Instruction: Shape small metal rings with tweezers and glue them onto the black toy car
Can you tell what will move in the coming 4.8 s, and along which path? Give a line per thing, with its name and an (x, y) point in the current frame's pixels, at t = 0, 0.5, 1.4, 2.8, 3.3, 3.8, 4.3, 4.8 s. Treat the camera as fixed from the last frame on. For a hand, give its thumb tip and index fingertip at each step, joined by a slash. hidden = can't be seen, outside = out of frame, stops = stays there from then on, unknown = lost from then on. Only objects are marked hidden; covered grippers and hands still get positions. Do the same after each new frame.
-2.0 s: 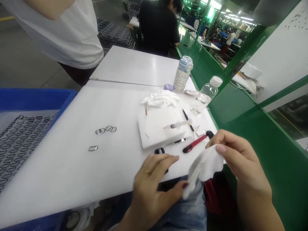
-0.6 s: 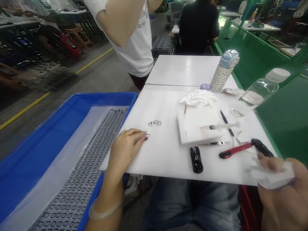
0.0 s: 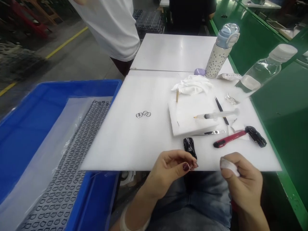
white wiping cloth: (230, 167) (206, 164) hidden (205, 161) stops
small black-rimmed ring: (191, 167) (202, 159) (197, 157) hidden hidden hidden hidden hidden
left hand: (193, 164)/(194, 163) (197, 162)/(195, 160) (199, 164)/(196, 162) (185, 156)/(183, 161) (182, 157)/(183, 156) (184, 157)/(187, 147) (186, 154)/(185, 156) (186, 154)/(186, 157)
right hand: (220, 165)/(223, 167) (209, 166)/(204, 164) unknown

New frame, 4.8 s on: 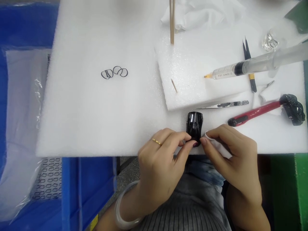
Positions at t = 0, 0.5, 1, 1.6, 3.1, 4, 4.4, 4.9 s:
white wiping cloth: (218, 146) (217, 145) (217, 146) (218, 144) (254, 107) (264, 109) stops
black toy car: (194, 128) (195, 127) (194, 127) (195, 128) (199, 131) (207, 134) outside outside
black toy car: (293, 109) (293, 109) (293, 109) (293, 109) (293, 109) (293, 109) (293, 109) (306, 108)
left hand: (188, 136)/(189, 140) (189, 135)/(193, 141) (188, 134)/(193, 125) (186, 140)/(189, 124) (193, 134)/(195, 120) (183, 133)/(190, 122) (186, 141)/(195, 146) (189, 141)/(195, 144)
right hand: (204, 137)/(207, 145) (201, 137)/(206, 144) (200, 137)/(206, 143) (204, 136)/(206, 144) (263, 113)/(272, 103) (200, 137)/(203, 126) outside (301, 121)/outside

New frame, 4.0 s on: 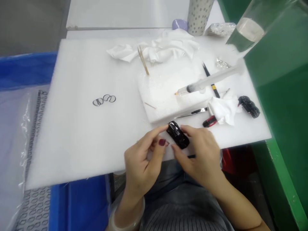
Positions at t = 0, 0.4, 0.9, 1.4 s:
black toy car: (178, 135) (293, 136) outside outside
black toy car: (249, 107) (249, 107) (255, 103) (170, 143)
left hand: (163, 139)/(168, 129) (169, 146)/(176, 148) (171, 145)/(176, 147) (166, 153)/(176, 140)
right hand: (178, 140)/(177, 130) (289, 135)/(299, 133) (255, 113)/(265, 104) (183, 137)/(177, 133)

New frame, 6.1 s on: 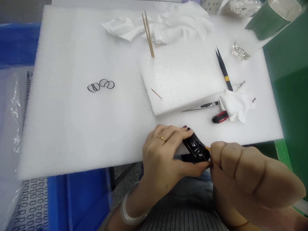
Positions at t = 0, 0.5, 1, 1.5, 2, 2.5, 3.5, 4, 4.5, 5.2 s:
white wiping cloth: (237, 105) (237, 105) (237, 105) (237, 105) (253, 107) (275, 88) outside hidden hidden (220, 149)
black toy car: (196, 147) (197, 146) (194, 147) (186, 138) stops
small black-rimmed ring: hidden hidden hidden hidden (87, 84) (96, 82) (137, 130) (138, 131) (179, 148) (186, 153)
clear plastic bottle with white cap: (267, 24) (267, 24) (267, 24) (267, 24) (267, 24) (267, 24) outside (305, 15) (293, 19) (293, 19)
left hand: (209, 157)/(191, 134) (212, 159)/(191, 134) (201, 158)/(190, 137) (185, 147)/(197, 132) (84, 88)/(102, 83) (92, 84)/(104, 89) (127, 126)/(141, 130) (133, 128)/(142, 131) (184, 155)/(188, 141) (191, 154)/(188, 149)

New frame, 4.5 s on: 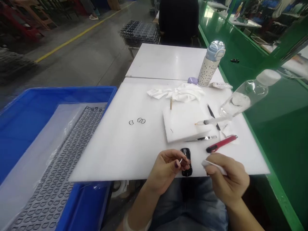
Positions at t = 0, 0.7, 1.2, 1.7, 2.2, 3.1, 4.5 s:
white wiping cloth: (214, 167) (206, 167) (189, 179) (214, 169) (202, 171) (199, 171) (232, 145)
small black-rimmed ring: (180, 161) (185, 169) (184, 174) (184, 181) hidden hidden hidden
left hand: (183, 162)/(186, 160) (188, 170)/(186, 165) (187, 177)/(185, 174) (188, 182)/(184, 178) (188, 169)/(189, 165) (182, 165)/(184, 161) (191, 170)/(186, 154)
right hand: (210, 165)/(208, 167) (206, 166)/(202, 165) (195, 184)/(187, 181) (211, 171)/(209, 166) (196, 166)/(195, 166) (190, 166)/(192, 169) (227, 143)/(229, 136)

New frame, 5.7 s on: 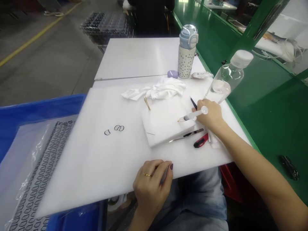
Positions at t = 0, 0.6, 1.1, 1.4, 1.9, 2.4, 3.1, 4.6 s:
black tweezers with yellow band: (194, 104) (197, 155) (181, 168) (178, 168) (176, 170) (180, 182) (189, 182) (184, 186)
left hand: (166, 163)/(170, 165) (178, 164)/(185, 162) (176, 157)/(181, 163) (174, 160)/(178, 165) (171, 162)/(176, 165) (173, 161)/(175, 173) (180, 165)/(183, 169) (178, 160)/(183, 165)
right hand: (194, 101)/(198, 111) (196, 160)/(204, 174) (184, 168)/(185, 182) (182, 168)/(182, 182) (180, 169)/(180, 182) (176, 181)/(182, 186) (188, 175)/(193, 190) (184, 179)/(186, 185)

